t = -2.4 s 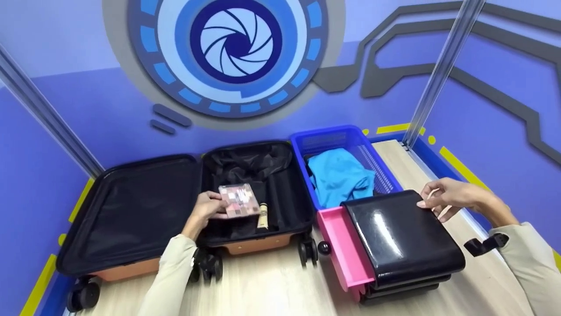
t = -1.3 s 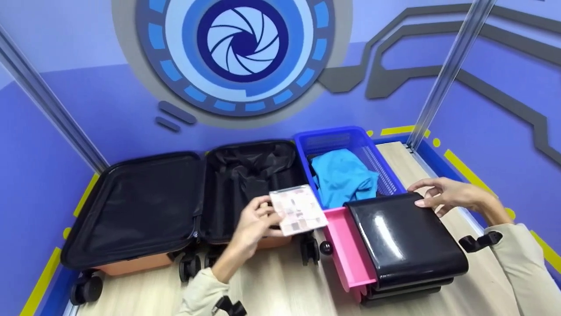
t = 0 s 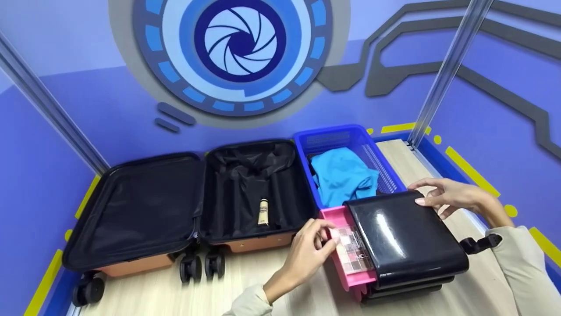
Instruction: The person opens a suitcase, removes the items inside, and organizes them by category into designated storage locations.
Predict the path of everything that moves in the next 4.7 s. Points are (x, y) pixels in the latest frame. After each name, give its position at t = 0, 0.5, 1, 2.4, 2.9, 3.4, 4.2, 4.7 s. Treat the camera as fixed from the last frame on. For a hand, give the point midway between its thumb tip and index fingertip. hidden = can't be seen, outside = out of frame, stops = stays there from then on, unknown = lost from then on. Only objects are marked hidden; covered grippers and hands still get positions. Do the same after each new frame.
beige foundation tube: (263, 213) (263, 213) (263, 213) (270, 188) (325, 228) (336, 232) (355, 245) (355, 245)
left hand: (339, 236) (293, 221) (264, 207) (275, 193) (330, 217) (344, 221) (325, 242) (345, 245)
right hand: (414, 199) (417, 199) (423, 206) (424, 207) (425, 206) (425, 206) (426, 209) (425, 216)

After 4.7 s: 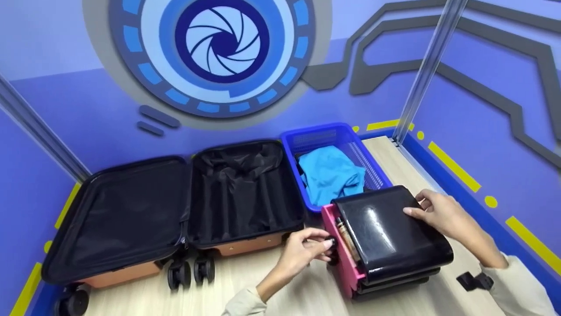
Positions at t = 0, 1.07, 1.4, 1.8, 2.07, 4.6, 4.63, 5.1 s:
black organizer with pink drawers: (388, 239) (390, 237) (395, 236) (413, 230) (429, 224) (406, 149) (405, 149) (398, 143)
left hand: (334, 243) (344, 253) (346, 255) (296, 240) (250, 229) unknown
right hand: (410, 211) (364, 247) (373, 247) (406, 246) (438, 236) (449, 153) (449, 153) (436, 142)

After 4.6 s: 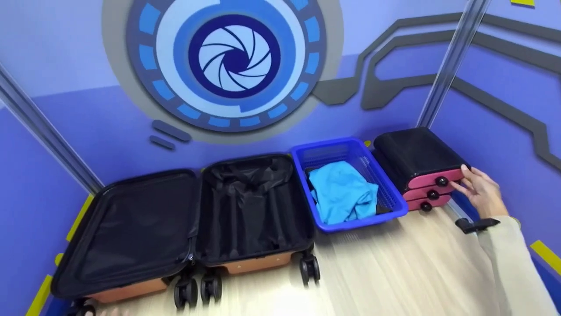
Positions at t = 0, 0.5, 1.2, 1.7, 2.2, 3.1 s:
rose gold suitcase with black lining: (194, 226) (194, 227) (190, 226) (186, 217) (193, 213) hidden
right hand: (468, 171) (454, 159) (454, 159) (410, 166) (386, 190) unknown

